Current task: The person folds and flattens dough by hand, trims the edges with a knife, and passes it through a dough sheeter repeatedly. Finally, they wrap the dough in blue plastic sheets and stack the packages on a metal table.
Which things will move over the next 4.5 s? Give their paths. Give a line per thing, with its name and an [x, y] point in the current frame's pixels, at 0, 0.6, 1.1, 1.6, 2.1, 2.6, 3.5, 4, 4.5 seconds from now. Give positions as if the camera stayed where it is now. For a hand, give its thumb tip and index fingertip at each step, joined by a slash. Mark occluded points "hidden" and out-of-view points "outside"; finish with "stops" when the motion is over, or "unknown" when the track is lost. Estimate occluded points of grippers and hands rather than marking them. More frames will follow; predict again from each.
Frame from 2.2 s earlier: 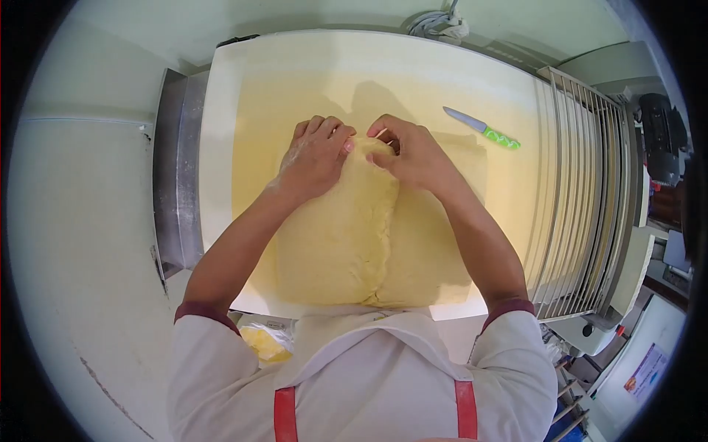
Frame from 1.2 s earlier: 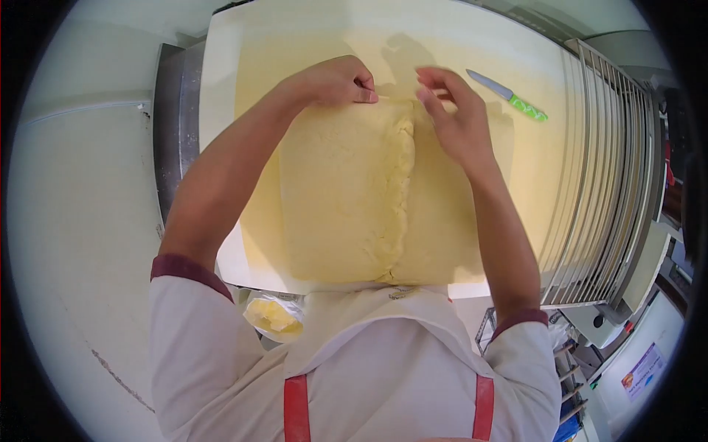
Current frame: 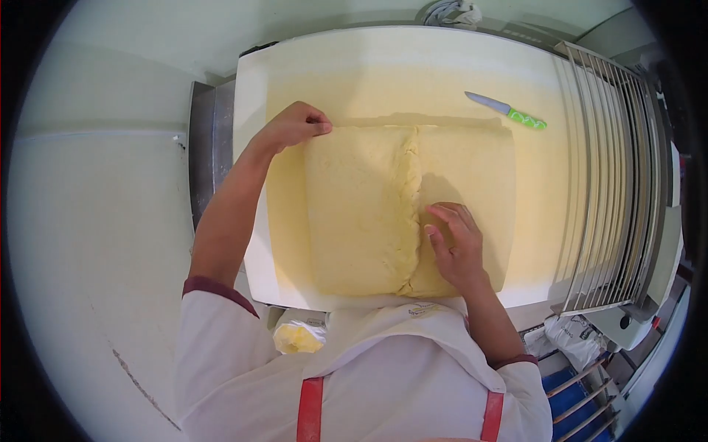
folded yellow dough slab: [409, 208] [417, 205] [416, 219] [418, 221] [429, 233] [411, 230] [412, 244] [404, 241] [406, 233]
left hand: [330, 128]/[327, 130] [425, 126]/[415, 126] [432, 125]/[416, 128] [435, 158]/[430, 120] [435, 200]/[435, 157] [419, 233]/[421, 192] [378, 285]/[384, 255] [389, 307]/[392, 282] [394, 298]/[396, 298]
right hand: [430, 228]/[432, 210] [387, 211]/[410, 166] [396, 255]/[418, 209] [396, 271]/[397, 241] [400, 299]/[401, 278] [385, 303]/[389, 289] [388, 315]/[390, 302] [394, 311]/[394, 304] [398, 313]/[409, 304]

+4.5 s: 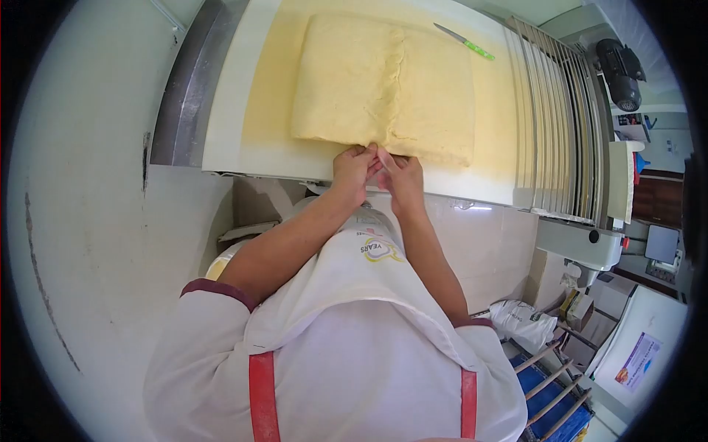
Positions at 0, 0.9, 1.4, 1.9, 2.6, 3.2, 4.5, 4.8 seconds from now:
left hand: [374, 142]/[374, 149] [351, 143]/[354, 147] [331, 136]/[334, 142] [319, 135]/[322, 140] [305, 134]/[308, 143] [299, 155]/[296, 163] [395, 87]/[393, 67] [396, 75]/[394, 62]
right hand: [381, 150]/[389, 152] [363, 140]/[367, 139] [353, 143]/[358, 141] [338, 148]/[342, 143] [337, 142]/[338, 143] [382, 164]/[389, 169] [406, 98]/[410, 99] [405, 91]/[411, 90]

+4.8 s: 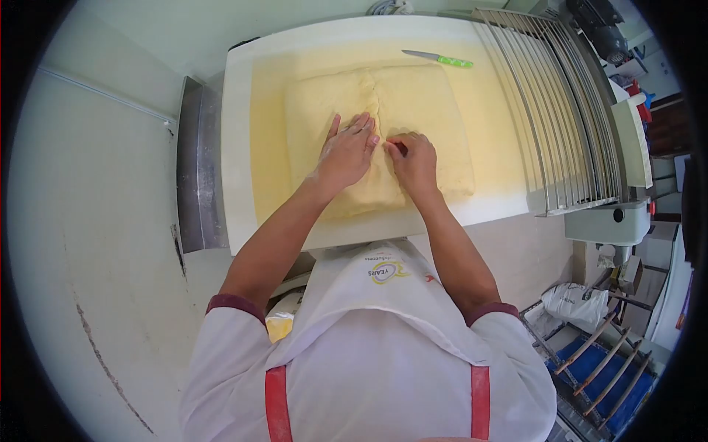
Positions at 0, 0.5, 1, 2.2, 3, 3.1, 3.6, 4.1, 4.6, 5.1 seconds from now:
knife with green handle: [438, 59] [438, 59] [438, 59] [438, 59] [455, 83] [448, 77] [461, 108] [489, 248] [332, 135] [285, 112]
left hand: [372, 136]/[369, 119] [370, 106]/[369, 93] [271, 80]/[272, 72] [259, 116]/[247, 105] [453, 92]/[445, 66] [456, 91]/[447, 67] [453, 92]/[444, 66] [453, 91]/[446, 77] [326, 115]/[336, 121] [279, 98]/[278, 91]
right hand: [387, 146]/[393, 143] [381, 116]/[386, 114] [379, 100]/[385, 99] [374, 67]/[378, 69] [465, 84]/[464, 73] [461, 79]/[459, 70] [472, 105]/[470, 95] [500, 257]/[500, 241] [429, 186]/[421, 165] [393, 181]/[391, 165]

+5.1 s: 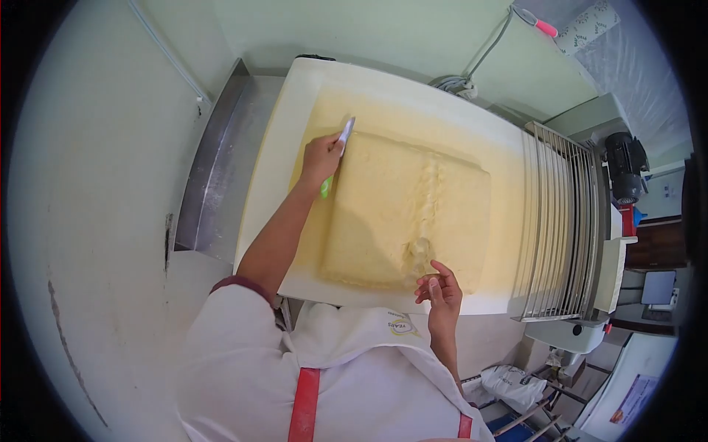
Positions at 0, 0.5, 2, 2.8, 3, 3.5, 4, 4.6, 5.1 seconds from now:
knife with green handle: [336, 157] [327, 184] hidden hidden hidden hidden hidden hidden hidden
left hand: [341, 144]/[341, 135] [335, 166]/[336, 156] [335, 214]/[318, 202] [338, 268]/[324, 244] [342, 275]/[325, 251] [341, 272]/[325, 249] [364, 280]/[359, 258] [387, 145]/[372, 123] [350, 145]/[335, 151]
right hand: [432, 280]/[432, 264] [424, 284]/[423, 269] [519, 301]/[512, 302] [610, 284]/[607, 281] [622, 284]/[619, 278] [495, 280]/[493, 276] [457, 277]/[454, 268] [574, 329]/[576, 325] [481, 186]/[487, 182]

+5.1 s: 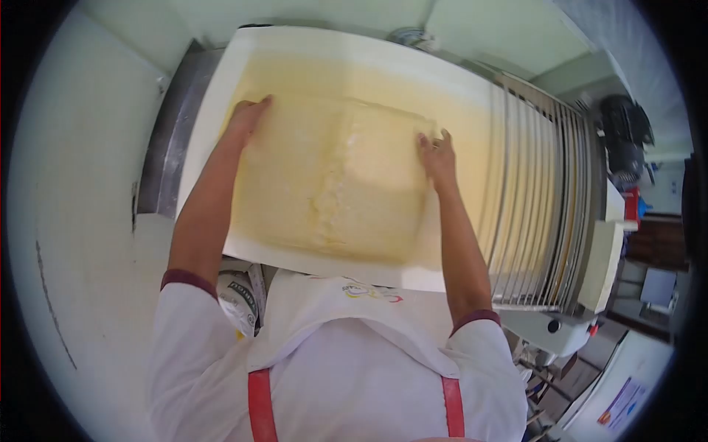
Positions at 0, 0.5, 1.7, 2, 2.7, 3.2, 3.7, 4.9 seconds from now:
folded yellow dough slab: [335, 177] [336, 169] [413, 175] stops
left hand: [269, 102]/[262, 111] [286, 108]/[284, 102] [404, 80]/[394, 83] [376, 88]/[364, 75] [374, 96]/[363, 77] [377, 97]/[360, 75] [379, 98]/[364, 77] [370, 223]/[360, 206]
right hand: [418, 137]/[433, 135] [450, 140]/[423, 124] [479, 120]/[492, 118] [473, 117]/[494, 110] [400, 84]/[422, 64] [421, 91]/[445, 73] [451, 101]/[470, 86] [425, 215]/[454, 188]

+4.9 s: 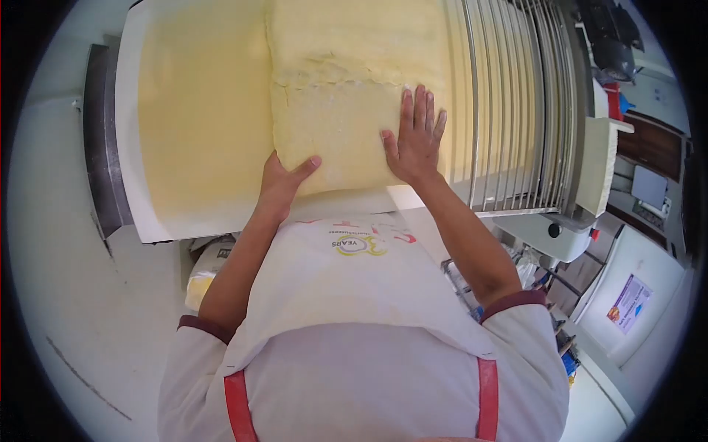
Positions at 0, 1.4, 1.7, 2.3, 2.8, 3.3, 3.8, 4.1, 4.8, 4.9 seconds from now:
left hand: [319, 156]/[304, 138] [344, 69]/[340, 36] [369, 65]/[363, 36] [412, 77]/[409, 49] [437, 77]/[437, 46] [410, 109]/[402, 73] [359, 88]/[343, 50] [345, 87]/[320, 45] unknown
right hand: [383, 129]/[413, 90] [281, 40]/outside [306, 34]/outside [376, 28]/outside [403, 39]/[419, 7] [362, 84]/[374, 38] [288, 77]/[294, 25] [352, 101]/[365, 53] [617, 218]/[620, 211] [602, 207]/[598, 200]

